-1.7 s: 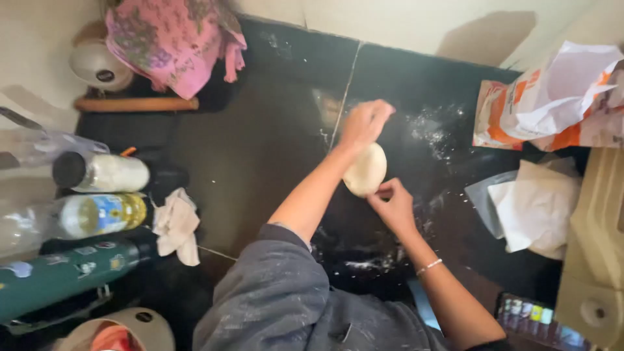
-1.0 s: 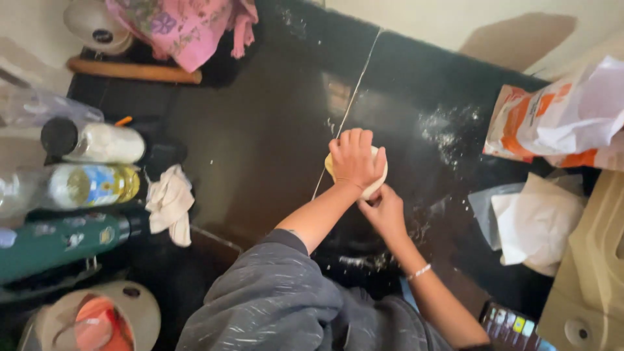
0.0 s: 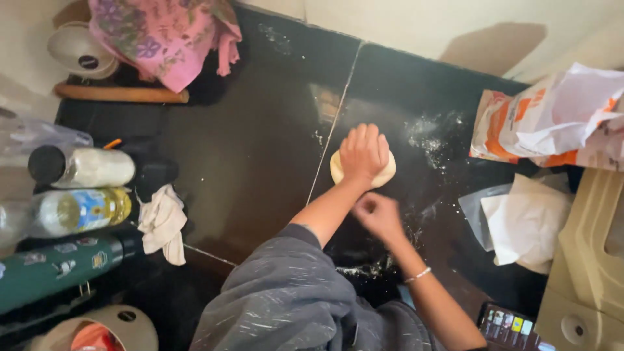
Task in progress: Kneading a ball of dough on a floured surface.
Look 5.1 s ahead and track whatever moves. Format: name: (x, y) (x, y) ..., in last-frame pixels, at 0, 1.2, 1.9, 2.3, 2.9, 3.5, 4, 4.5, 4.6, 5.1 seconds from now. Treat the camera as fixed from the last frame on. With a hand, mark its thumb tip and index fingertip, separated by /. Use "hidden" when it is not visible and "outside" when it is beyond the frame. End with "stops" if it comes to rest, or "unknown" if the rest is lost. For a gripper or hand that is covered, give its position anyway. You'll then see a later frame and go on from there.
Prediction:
ball of pale dough: (363, 167) (356, 176) (360, 184) (365, 165) (365, 189) (373, 163) (354, 186) (368, 162) (371, 165) (358, 183)
left hand: (381, 133)/(373, 139) (398, 156)/(387, 151) (383, 160)/(371, 167) (405, 143)/(393, 134) (397, 162)/(383, 174) (403, 106)/(406, 131) (376, 165)/(366, 178) (411, 129)/(396, 145) (389, 104)/(393, 124) (386, 172)/(372, 179)
right hand: (356, 210)/(359, 209) (370, 207)/(394, 182) (358, 206)/(376, 201) (370, 191)/(397, 162) (356, 209)/(383, 200) (378, 189)/(401, 173) (356, 212)/(369, 210) (376, 190)/(397, 170) (374, 192)/(397, 178) (356, 207)/(376, 204)

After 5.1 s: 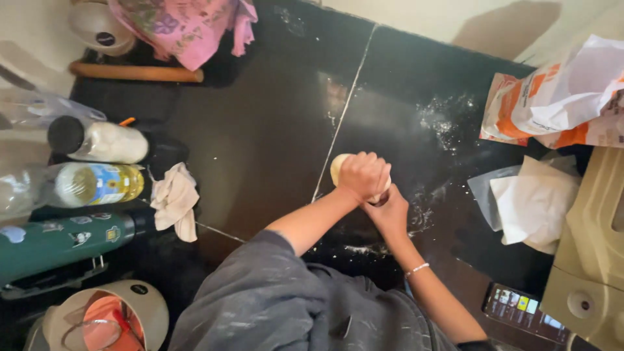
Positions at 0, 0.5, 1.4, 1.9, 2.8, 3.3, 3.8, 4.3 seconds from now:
ball of pale dough: (360, 175) (372, 161) (371, 159) (372, 172) (382, 168) (372, 188) (372, 168) (378, 186)
left hand: (389, 164)/(375, 171) (395, 99)/(390, 113) (415, 124)/(397, 141) (398, 157)/(387, 170) (375, 169)/(358, 157) (344, 211)/(341, 193) (352, 187)/(352, 153) (384, 212)/(362, 194)
right hand: (357, 200)/(378, 198) (368, 191)/(393, 180) (375, 188)/(402, 161) (372, 196)/(398, 187) (409, 133)/(404, 150) (361, 175)/(367, 186) (370, 136)/(378, 140) (371, 150)/(382, 173)

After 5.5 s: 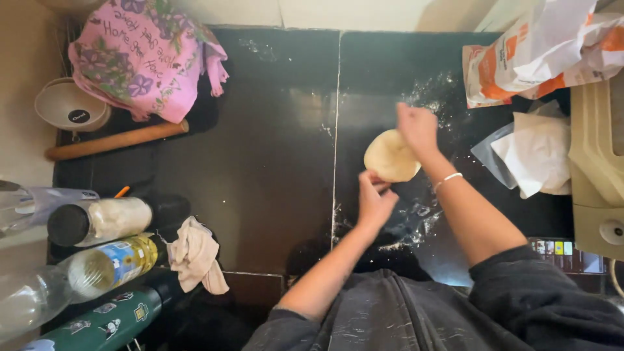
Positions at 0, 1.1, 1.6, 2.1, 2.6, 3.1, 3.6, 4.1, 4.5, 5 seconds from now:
ball of pale dough: (392, 156) (396, 151) (408, 177) (401, 147) (399, 155) (398, 164) (392, 149) (401, 175) (390, 158) (389, 150)
left hand: (391, 195)/(376, 174) (380, 182)/(373, 158) (397, 220)/(393, 199) (375, 184)/(378, 176) (401, 200)/(391, 177) (393, 216)/(400, 201) (371, 184)/(363, 153) (406, 225)/(404, 205) (383, 208)/(391, 211) (374, 193)/(367, 164)
right hand: (401, 106)/(404, 128) (421, 116)/(423, 128) (397, 172)/(405, 185) (383, 109)/(394, 121) (395, 106)/(398, 126) (376, 154)/(389, 164) (433, 109)/(426, 125) (388, 174)/(401, 190) (366, 143)/(378, 156) (410, 106)/(406, 123)

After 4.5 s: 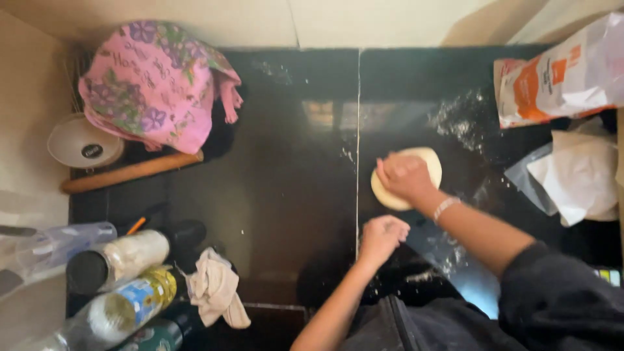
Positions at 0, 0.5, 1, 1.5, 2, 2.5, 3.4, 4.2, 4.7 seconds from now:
ball of pale dough: (406, 177) (403, 166) (415, 189) (401, 159) (394, 189) (396, 176) (411, 199) (407, 168) (396, 202)
left hand: (399, 228)/(407, 230) (389, 212)/(381, 182) (411, 239)/(409, 227) (382, 216)/(370, 189) (406, 238)/(398, 207) (383, 222)/(392, 214) (404, 243)/(390, 209) (384, 211)/(373, 179) (408, 242)/(403, 213)
right hand: (380, 163)/(392, 175) (425, 120)/(420, 135) (391, 193)/(405, 207) (372, 125)/(386, 133) (381, 153)/(396, 167) (372, 152)/(385, 165) (387, 186)/(402, 205) (442, 106)/(436, 124) (380, 180)/(396, 195)

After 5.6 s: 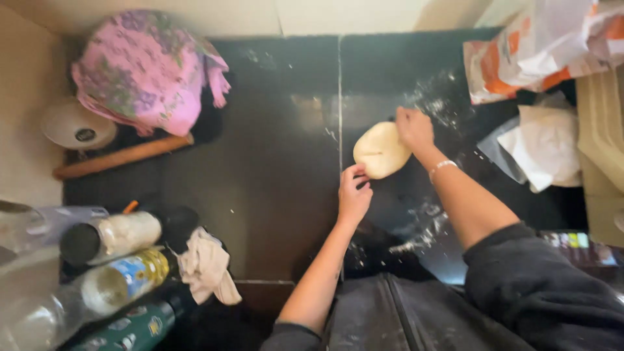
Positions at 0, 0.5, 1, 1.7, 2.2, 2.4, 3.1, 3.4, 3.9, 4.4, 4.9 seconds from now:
ball of pale dough: (382, 150) (385, 166) (380, 143) (393, 174) (391, 147) (392, 146) (389, 179) (386, 162) (384, 156) (376, 167) (370, 150)
left hand: (369, 190)/(364, 167) (376, 212)/(378, 193) (363, 230)/(364, 208) (395, 226)/(394, 195) (369, 215)/(375, 194) (367, 208)/(368, 185) (378, 226)/(385, 208) (361, 215)/(371, 202) (362, 186)/(364, 166) (381, 218)/(385, 190) (368, 211)/(350, 177)
right hand: (399, 110)/(400, 125) (369, 160)/(381, 173) (392, 91)/(391, 94) (377, 166)/(388, 180) (370, 106)/(381, 111) (379, 105)/(377, 112) (371, 172)/(381, 183) (363, 134)/(374, 142) (415, 123)/(413, 131) (353, 151)/(363, 161) (384, 79)/(375, 95)

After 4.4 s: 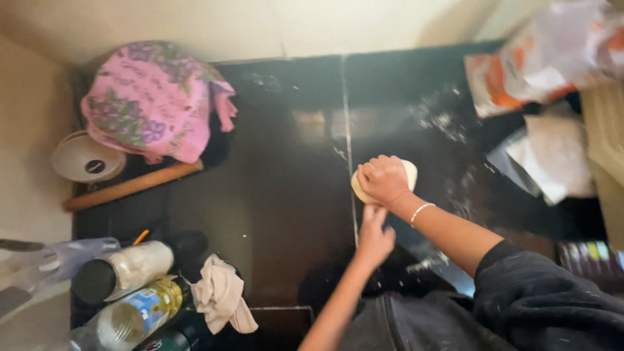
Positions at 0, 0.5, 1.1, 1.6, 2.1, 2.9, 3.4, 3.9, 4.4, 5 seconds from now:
ball of pale dough: (384, 181) (376, 163) (377, 191) (378, 194) (402, 205) (407, 181) (403, 179) (400, 177) (393, 183) (405, 193)
left hand: (391, 231)/(393, 203) (378, 226)/(359, 192) (347, 221)/(359, 212) (358, 175)/(351, 176) (397, 167)/(401, 155) (400, 167)/(397, 173) (401, 192)/(406, 193) (392, 139)/(393, 156) (380, 134)/(390, 154) (402, 187)/(397, 165)
right hand: (360, 166)/(371, 176) (386, 93)/(378, 108) (363, 208)/(377, 213) (394, 216)/(405, 223) (427, 168)/(431, 197) (436, 157)/(413, 152) (402, 201)/(399, 199) (407, 145)/(407, 158) (411, 141)/(407, 167) (418, 183)/(404, 166)

